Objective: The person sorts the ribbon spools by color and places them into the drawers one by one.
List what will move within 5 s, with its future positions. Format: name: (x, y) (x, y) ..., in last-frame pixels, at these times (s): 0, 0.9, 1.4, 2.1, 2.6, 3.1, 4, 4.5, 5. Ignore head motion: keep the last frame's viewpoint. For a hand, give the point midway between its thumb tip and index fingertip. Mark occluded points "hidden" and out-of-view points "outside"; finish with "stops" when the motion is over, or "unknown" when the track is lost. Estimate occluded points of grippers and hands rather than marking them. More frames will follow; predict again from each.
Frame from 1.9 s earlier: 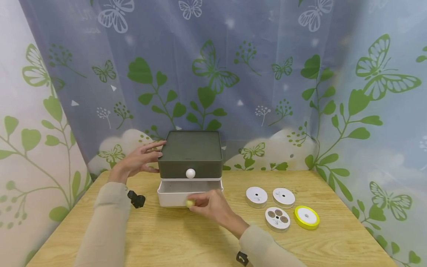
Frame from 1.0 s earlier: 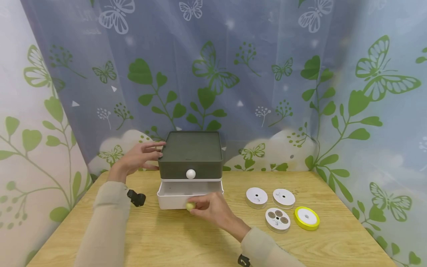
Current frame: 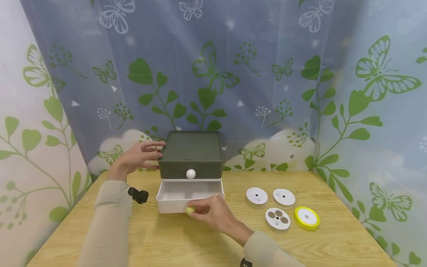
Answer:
white drawer with yellow-green knob: (190, 196) (190, 198) (191, 201) (189, 204) (188, 207) (188, 210) stops
right hand: (191, 207) (191, 212) (191, 216) (190, 223) (188, 229) (187, 235) (186, 239) stops

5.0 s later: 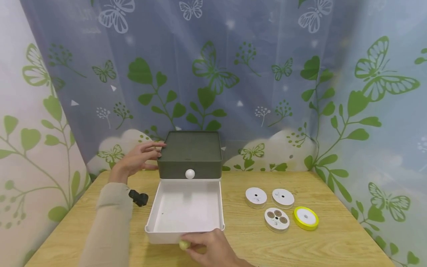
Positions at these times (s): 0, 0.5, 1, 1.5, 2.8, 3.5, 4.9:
white ribbon spool with four round holes: (277, 219) (277, 219) (277, 219) (277, 219) (277, 219) (275, 217) (268, 214)
right hand: (186, 239) (185, 238) (185, 239) (192, 234) (258, 209) (268, 221) (261, 214)

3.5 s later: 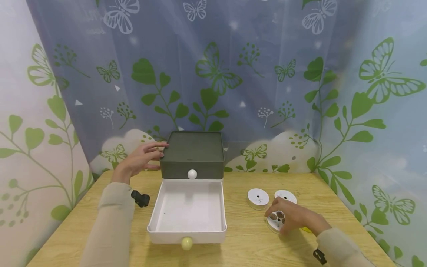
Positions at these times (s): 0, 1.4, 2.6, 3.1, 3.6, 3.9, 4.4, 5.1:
white ribbon spool with four round holes: (278, 219) (271, 215) (247, 203) (238, 200) (227, 200) (218, 201) (204, 204) (188, 206)
right hand: (270, 222) (263, 215) (244, 204) (235, 201) (224, 202) (216, 202) (204, 205) (188, 206)

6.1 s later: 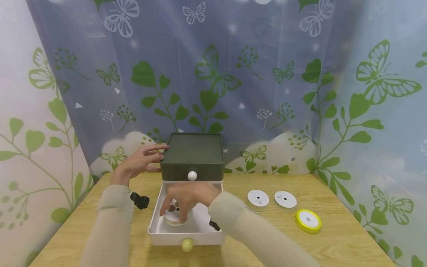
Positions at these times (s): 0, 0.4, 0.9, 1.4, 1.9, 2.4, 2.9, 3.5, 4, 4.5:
white ribbon spool with four round holes: (175, 212) (173, 216) (172, 218) stops
right hand: (175, 214) (172, 218) (170, 220) (172, 218) (172, 217) (173, 215) (184, 206) (211, 193) (235, 187) (245, 188)

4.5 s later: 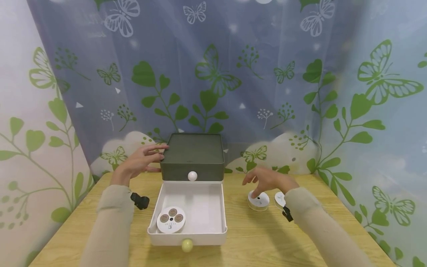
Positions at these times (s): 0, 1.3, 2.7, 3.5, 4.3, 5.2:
plain white ribbon spool: (259, 200) (257, 199) (250, 192) (245, 188) (235, 188) (220, 190)
right hand: (245, 188) (251, 199) (247, 192) (243, 188) (233, 189) (218, 192)

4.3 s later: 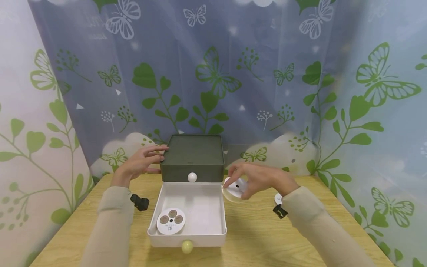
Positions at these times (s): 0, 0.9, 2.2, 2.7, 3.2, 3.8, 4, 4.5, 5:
plain white ribbon spool: (235, 189) (220, 191) (203, 199) (201, 203) (203, 205) (203, 205) (203, 204) (203, 199) (203, 197)
right hand: (233, 190) (218, 193) (201, 201) (201, 204) (200, 206) (202, 207) (202, 205) (203, 199) (205, 199)

